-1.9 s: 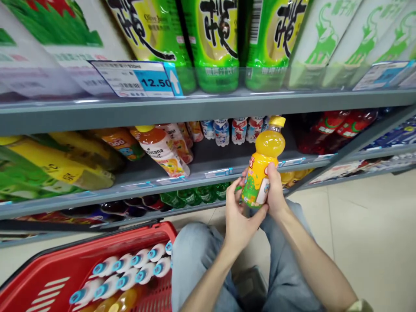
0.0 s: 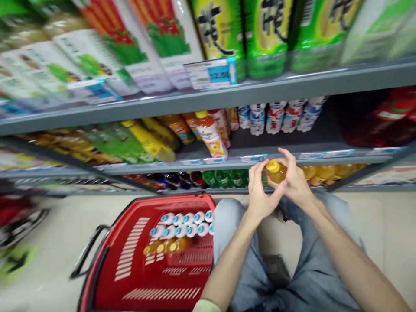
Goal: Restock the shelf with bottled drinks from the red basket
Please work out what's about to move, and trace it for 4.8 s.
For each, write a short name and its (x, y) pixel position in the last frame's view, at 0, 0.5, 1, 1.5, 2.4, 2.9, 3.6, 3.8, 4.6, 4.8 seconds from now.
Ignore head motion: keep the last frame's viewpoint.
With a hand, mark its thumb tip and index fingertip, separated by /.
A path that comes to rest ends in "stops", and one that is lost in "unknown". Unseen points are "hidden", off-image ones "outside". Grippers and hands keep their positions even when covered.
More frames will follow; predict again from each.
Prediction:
orange Qoo juice bottle with yellow cap: (278, 173) (247, 187) (179, 175) (171, 149) (181, 136) (180, 133) (173, 133) (173, 132) (169, 133) (168, 133)
left hand: (283, 182)/(270, 162) (250, 186)/(232, 182) (168, 173)/(131, 191) (162, 142)/(140, 154) (172, 122)/(159, 120) (193, 151)/(176, 142) (189, 150)/(176, 137) (190, 150)/(176, 136) (187, 148)/(175, 133) (188, 147)/(176, 133)
right hand: (270, 179)/(277, 149) (241, 194)/(244, 158) (236, 195)/(240, 160) (237, 199)/(232, 172) (239, 202)/(233, 178) (237, 205)/(231, 181) stops

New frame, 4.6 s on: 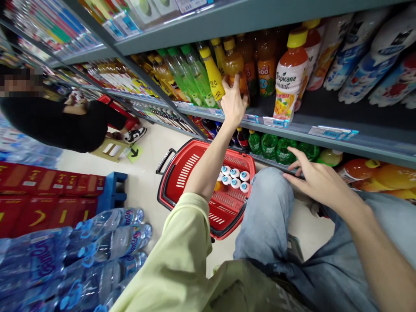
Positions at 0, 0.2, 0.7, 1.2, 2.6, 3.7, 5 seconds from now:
orange Qoo juice bottle with yellow cap: (218, 185) (218, 185) (218, 185) (218, 185) (220, 189) (343, 139) (312, 150)
left hand: (249, 95)/(241, 74) (251, 94)/(242, 74) (245, 99)/(242, 82) (194, 157)/(194, 156) (214, 187)/(217, 185) (370, 90)/(383, 61) (293, 114)/(319, 113)
right hand: (287, 174)/(288, 149) (288, 174)/(289, 148) (287, 174)/(287, 149) (286, 176)/(283, 156) (284, 174)/(279, 168) (290, 169)/(310, 152) (310, 170)/(313, 158)

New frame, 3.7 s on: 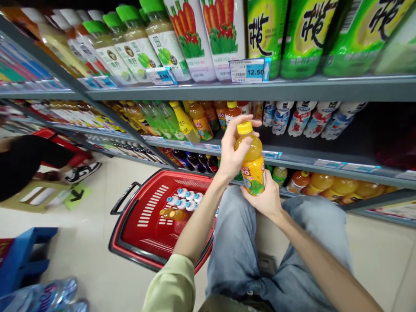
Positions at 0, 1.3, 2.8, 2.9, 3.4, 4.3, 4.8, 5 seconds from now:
orange Qoo juice bottle with yellow cap: (251, 161) (250, 169) (212, 201) (209, 206) (175, 188) (205, 138) (208, 132) (210, 128)
left hand: (253, 138)/(257, 126) (238, 147)/(256, 145) (216, 212)/(201, 188) (214, 216)/(197, 193) (189, 194)/(166, 176) (211, 143)/(196, 130) (213, 137)/(202, 122) (214, 132)/(204, 118)
right hand: (243, 186)/(255, 171) (254, 184)/(258, 175) (232, 209)/(222, 189) (229, 211)/(221, 190) (230, 211)/(228, 193) stops

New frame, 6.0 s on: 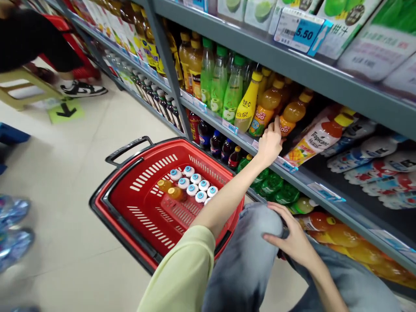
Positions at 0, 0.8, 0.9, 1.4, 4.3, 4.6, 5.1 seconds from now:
left hand: (282, 137)/(281, 115) (278, 137)/(285, 113) (280, 137)/(285, 113) (281, 104)/(291, 79) unknown

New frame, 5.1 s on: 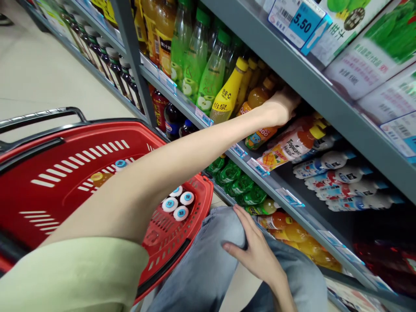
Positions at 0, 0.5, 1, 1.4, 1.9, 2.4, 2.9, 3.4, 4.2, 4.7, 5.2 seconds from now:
orange Qoo juice bottle with yellow cap: (256, 100) (256, 100) (255, 102) (257, 104) (257, 105) (257, 105) (254, 113) stops
orange Qoo juice bottle with yellow cap: (118, 191) (118, 191) (118, 191) (118, 191) (118, 191) (118, 191) hidden hidden (124, 197) (132, 213) (199, 228)
right hand: (225, 245)/(233, 208) (226, 244)/(233, 209) (226, 244)/(233, 209) (227, 244)/(233, 209) (227, 245)/(233, 209) (224, 244)/(231, 209) (225, 241)/(231, 208) (233, 250)/(238, 215) (226, 251)/(236, 209) (230, 252)/(241, 209) (224, 253)/(247, 206)

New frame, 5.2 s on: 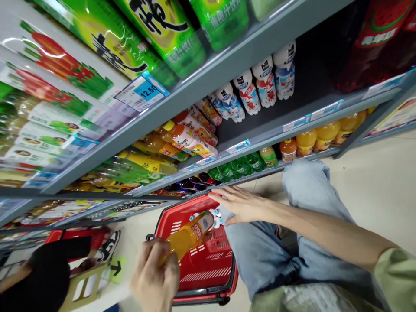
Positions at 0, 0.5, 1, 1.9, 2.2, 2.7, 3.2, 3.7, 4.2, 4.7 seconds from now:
orange Qoo juice bottle with yellow cap: (188, 237) (200, 186) (216, 171) (213, 180) (213, 179) (207, 184) (213, 189) (189, 215) (148, 198) (149, 173)
left hand: (169, 250)/(171, 255) (175, 186)/(176, 168) (207, 166)/(220, 156) (200, 171)/(208, 155) (201, 171)/(207, 155) (191, 174)/(207, 161) (201, 180)/(206, 169) (182, 212)/(180, 197) (157, 192)/(141, 184) (158, 169)/(139, 168)
right hand: (226, 226)/(209, 196) (222, 207)/(220, 185) (228, 193)/(230, 177) (235, 177)/(229, 184) (234, 172)/(228, 181) (225, 195)/(228, 174) (229, 186)/(233, 178) (219, 210)/(217, 195) (223, 211)/(218, 194) (225, 214)/(216, 200)

